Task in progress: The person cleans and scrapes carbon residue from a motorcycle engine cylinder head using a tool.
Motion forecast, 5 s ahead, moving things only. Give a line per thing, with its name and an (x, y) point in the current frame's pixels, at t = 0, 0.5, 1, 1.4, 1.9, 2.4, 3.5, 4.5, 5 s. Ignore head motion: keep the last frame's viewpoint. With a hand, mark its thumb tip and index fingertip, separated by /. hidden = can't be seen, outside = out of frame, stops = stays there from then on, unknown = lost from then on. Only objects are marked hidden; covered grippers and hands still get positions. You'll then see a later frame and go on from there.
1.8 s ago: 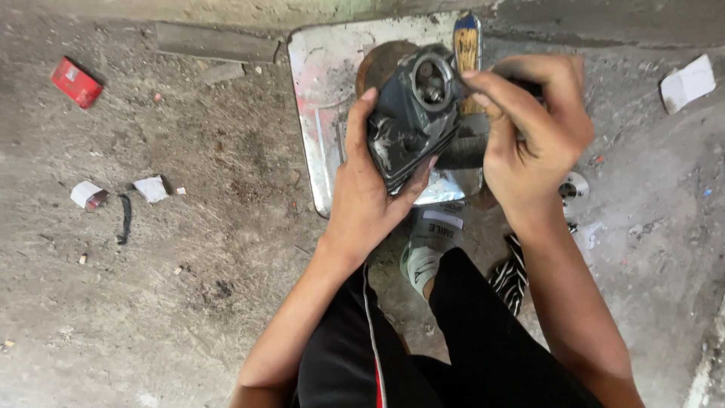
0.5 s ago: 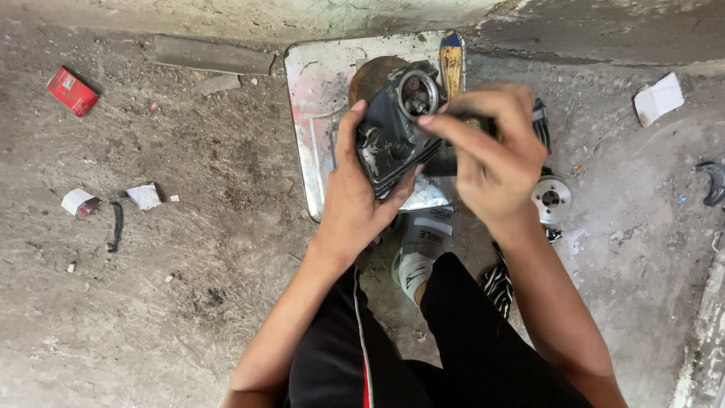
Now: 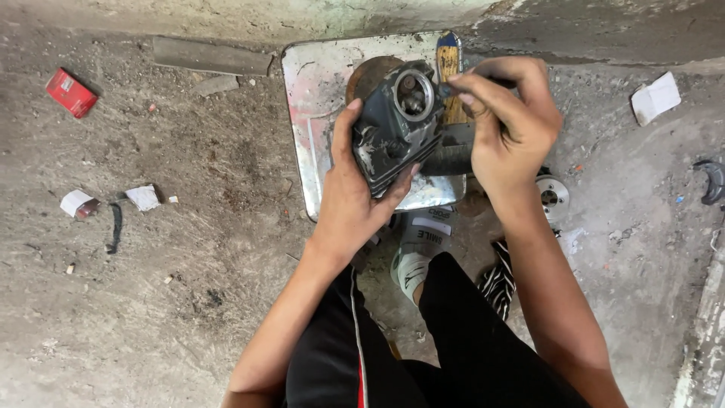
finned metal cylinder head: (397, 127) (398, 129) (381, 125) (380, 132) (394, 111) (404, 80) (397, 82) (396, 82) (391, 79)
sandpaper-wrapped scraping tool: (487, 86) (462, 107) (450, 118) (457, 129) (483, 145) (509, 57) (483, 40) (485, 46) (548, 26)
left hand: (413, 172)/(347, 103) (412, 176)/(350, 103) (397, 170)/(326, 102) (382, 169)/(315, 109) (404, 164)/(308, 74) (362, 118)/(334, 74) (365, 129)/(346, 136) (374, 120)/(313, 34) (374, 118)/(311, 46)
right hand: (463, 81)/(457, 71) (461, 108)/(473, 86) (451, 116)/(456, 93) (463, 120)/(466, 99) (431, 184)/(461, 107) (459, 110)/(467, 50) (455, 68)/(455, 12) (458, 43)/(453, 15) (528, 27)/outside

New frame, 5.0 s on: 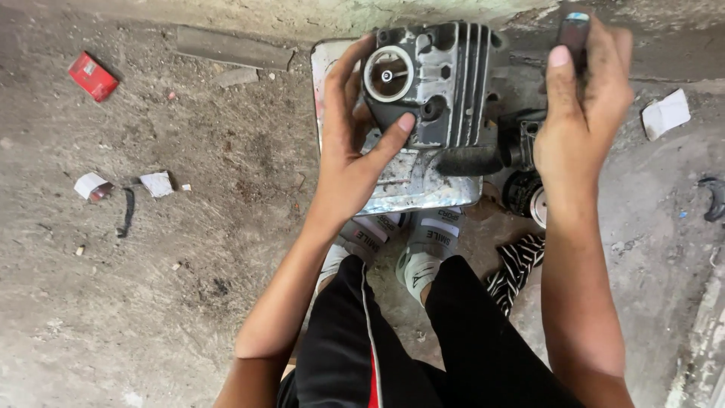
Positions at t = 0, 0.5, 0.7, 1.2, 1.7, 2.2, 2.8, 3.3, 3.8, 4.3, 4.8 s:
finned metal cylinder head: (431, 85) (443, 104) (445, 103) (451, 105) (449, 96) (441, 100) (446, 99) (448, 103) (457, 89) (491, 58) (498, 64)
sandpaper-wrapped scraping tool: (572, 48) (485, 132) (464, 143) (482, 129) (467, 160) (473, 132) (483, 146) (558, 103) (537, 88) (549, 88) (578, 94)
left hand: (411, 120)/(361, 51) (443, 170)/(426, 88) (443, 173)/(423, 89) (441, 174)/(431, 85) (441, 168)/(434, 88) (442, 171)/(432, 88) (439, 166)/(427, 99) (427, 179)/(436, 85) (434, 151)/(437, 57) (446, 63)/(435, 29) unknown
right hand: (555, 46)/(571, 11) (492, 133)/(472, 131) (472, 143)/(444, 143) (496, 134)/(471, 132) (450, 185)/(438, 172) (490, 131)/(456, 136) (478, 145)/(456, 147) (519, 150)/(519, 104) (489, 156)/(507, 40) (569, 72)/(547, 44) (594, 22)/(553, 56)

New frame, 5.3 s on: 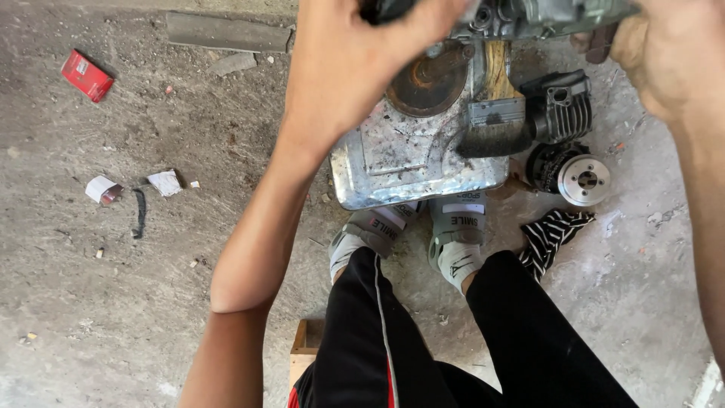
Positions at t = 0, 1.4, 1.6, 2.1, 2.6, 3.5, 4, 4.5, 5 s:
finned metal cylinder head: (515, 14) (455, 67) (447, 66) (443, 63) (447, 64) (442, 58) (456, 54) stops
sandpaper-wrapped scraping tool: (600, 43) (524, 86) (495, 86) (476, 120) (543, 104) (531, 128) (503, 131) (515, 147) (497, 122)
left hand: (459, 4)/outside (455, 150)/(428, 31) (455, 141)/(413, 26) (460, 134)/(422, 39) (456, 145)/(430, 43) (461, 133)/(421, 52) (467, 134)/(428, 49) (462, 136)/(430, 47) (457, 136)/(434, 44)
right hand: outside (504, 105)/(505, 75) (533, 84)/(510, 81) (485, 117)/(478, 115) (507, 104)/(507, 98) (504, 117)/(515, 96) (494, 116)/(506, 88) (494, 134)/(500, 108) (491, 136)/(490, 93)

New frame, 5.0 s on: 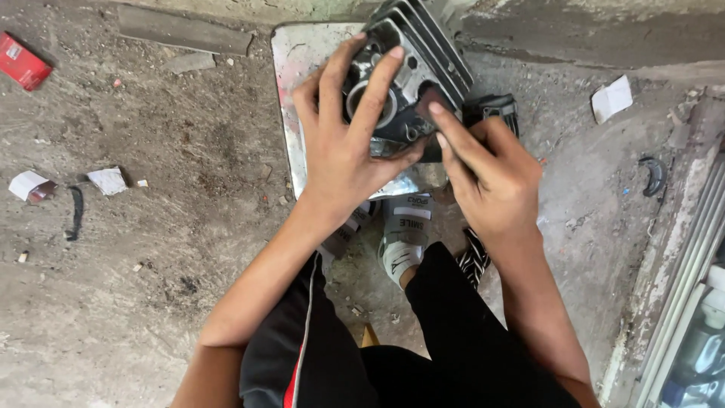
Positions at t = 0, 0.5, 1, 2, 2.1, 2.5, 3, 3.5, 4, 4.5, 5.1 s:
sandpaper-wrapped scraping tool: (447, 134) (455, 155) (449, 140) (451, 139) (445, 154) (461, 155) (463, 160) (458, 160) (445, 139) (450, 167) (449, 141)
left hand: (413, 146)/(392, 64) (412, 148)/(395, 67) (410, 150)/(395, 61) (420, 153)/(399, 59) (413, 152)/(399, 62) (410, 149)/(393, 60) (410, 151)/(397, 62) (412, 148)/(407, 71) stops
right hand: (442, 146)/(440, 109) (448, 157)/(446, 123) (444, 147)/(442, 112) (436, 149)/(443, 110) (432, 161)/(441, 126) (447, 161)/(456, 126) (469, 157)/(459, 128) (439, 166)/(447, 129) (436, 143)/(439, 111) (439, 161)/(438, 128) (442, 143)/(445, 113)

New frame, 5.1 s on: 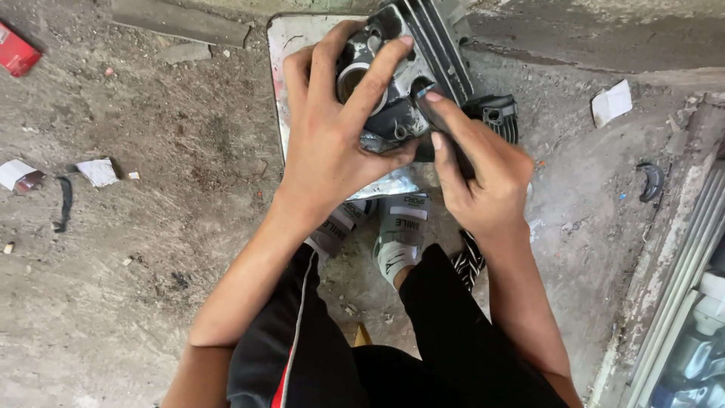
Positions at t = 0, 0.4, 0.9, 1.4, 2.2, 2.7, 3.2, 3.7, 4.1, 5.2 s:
sandpaper-wrapped scraping tool: (445, 131) (447, 145) (456, 151) (446, 124) (432, 150) (443, 141) (424, 158) (459, 133) (499, 132) (442, 144)
left hand: (406, 142)/(403, 49) (402, 144)/(404, 47) (403, 141)/(406, 58) (404, 144)/(405, 51) (404, 148)/(405, 55) (410, 144)/(400, 52) (405, 147)/(399, 56) (405, 142)/(404, 59) (411, 141)/(403, 58) (407, 139)/(407, 64)
right hand: (439, 134)/(442, 101) (438, 144)/(440, 116) (445, 143)/(446, 109) (448, 132)/(442, 101) (430, 148)/(433, 118) (432, 143)/(434, 115) (423, 153)/(419, 130) (445, 133)/(453, 105) (527, 119)/(485, 126) (433, 143)/(438, 111)

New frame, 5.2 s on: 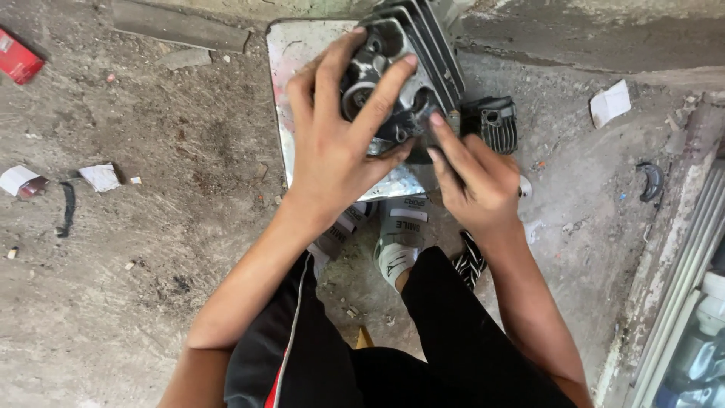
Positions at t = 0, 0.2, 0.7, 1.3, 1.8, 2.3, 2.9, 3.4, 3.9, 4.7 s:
sandpaper-wrapped scraping tool: (442, 147) (457, 156) (446, 143) (473, 140) (443, 143) (443, 151) (438, 139) (438, 167) (439, 140) (444, 159)
left hand: (408, 142)/(407, 69) (406, 143)/(407, 72) (425, 150)/(359, 47) (413, 134)/(374, 59) (410, 133)/(371, 51) (409, 136)/(370, 43) (407, 139)/(376, 51) (401, 145)/(380, 50) stops
right hand: (434, 146)/(438, 115) (440, 148)/(447, 120) (435, 143)/(448, 111) (459, 140)/(470, 113) (434, 143)/(440, 115) (435, 147)/(440, 120) (433, 143)/(439, 112) (430, 154)/(433, 132) (430, 140)/(435, 117) (432, 152)/(439, 124)

